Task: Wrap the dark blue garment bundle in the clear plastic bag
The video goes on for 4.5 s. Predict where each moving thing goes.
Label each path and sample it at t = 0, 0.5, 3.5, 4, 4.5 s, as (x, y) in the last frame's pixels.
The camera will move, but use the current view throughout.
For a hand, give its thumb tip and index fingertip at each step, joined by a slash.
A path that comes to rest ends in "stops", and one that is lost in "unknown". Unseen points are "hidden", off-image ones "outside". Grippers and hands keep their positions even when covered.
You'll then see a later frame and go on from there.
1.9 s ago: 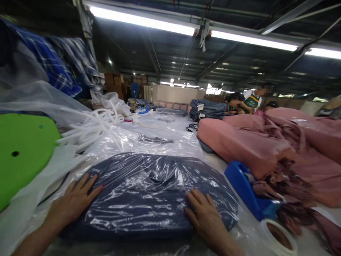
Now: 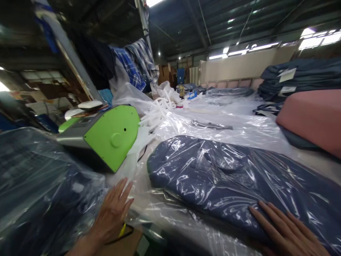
dark blue garment bundle in clear plastic bag: (229, 181) (233, 184) (224, 167) (228, 181) (227, 181)
left hand: (130, 199)/(132, 183) (179, 234)/(188, 242) (150, 149)/(147, 150) (146, 155)/(143, 161) (141, 155)/(137, 163)

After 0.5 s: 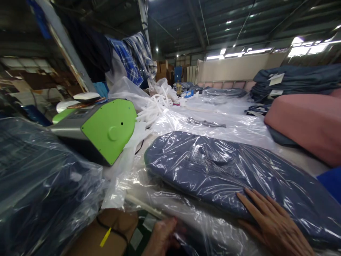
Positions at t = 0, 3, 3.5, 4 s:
dark blue garment bundle in clear plastic bag: (224, 174) (216, 161) (219, 173) (218, 172)
left hand: (174, 217)/(181, 225) (147, 143)/(144, 144) (143, 148)/(140, 154) (138, 148)/(134, 156)

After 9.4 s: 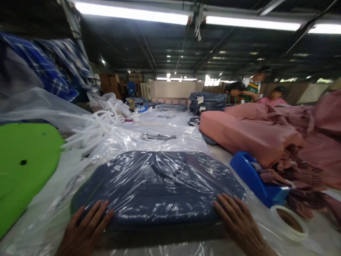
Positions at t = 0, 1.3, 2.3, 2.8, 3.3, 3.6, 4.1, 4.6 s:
dark blue garment bundle in clear plastic bag: (163, 186) (167, 191) (167, 190) (169, 192) (167, 191) (167, 188) (158, 189) (159, 185)
left hand: (97, 231)/(110, 216) (92, 234)/(113, 214) (165, 235)/(177, 219) (167, 249)/(178, 219) (163, 222)/(175, 224) (166, 225)/(167, 202) (184, 210)/(189, 203) (183, 212)/(188, 203)
right hand: (231, 220)/(214, 205) (236, 222)/(216, 212) (240, 236)/(220, 216) unknown

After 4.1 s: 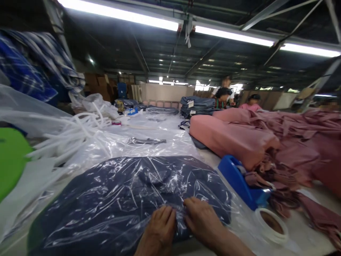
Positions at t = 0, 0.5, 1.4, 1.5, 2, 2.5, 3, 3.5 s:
dark blue garment bundle in clear plastic bag: (144, 199) (144, 194) (150, 188) (150, 186) (152, 183) (150, 184) (149, 188) (147, 192)
left hand: (170, 221)/(177, 212) (169, 224)/(175, 212) (168, 215)/(175, 208) (173, 212)/(175, 211) (181, 207)/(178, 212) (180, 207)/(177, 212) (180, 206)/(179, 212) (182, 210)/(184, 200)
right hand: (191, 217)/(185, 213) (259, 232)/(254, 228) (234, 189)/(238, 201) (236, 187)/(238, 198) (241, 202)/(236, 193) (254, 215)/(252, 216) (231, 195)/(228, 185) (212, 192)/(214, 195)

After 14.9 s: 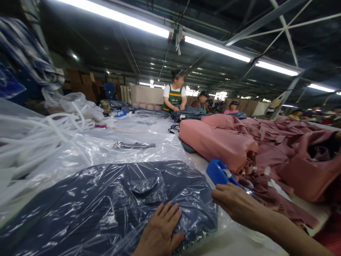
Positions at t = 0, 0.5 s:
strip of clear tape: (210, 183) (198, 184)
right hand: (215, 198)/(216, 206) (203, 197)/(203, 198)

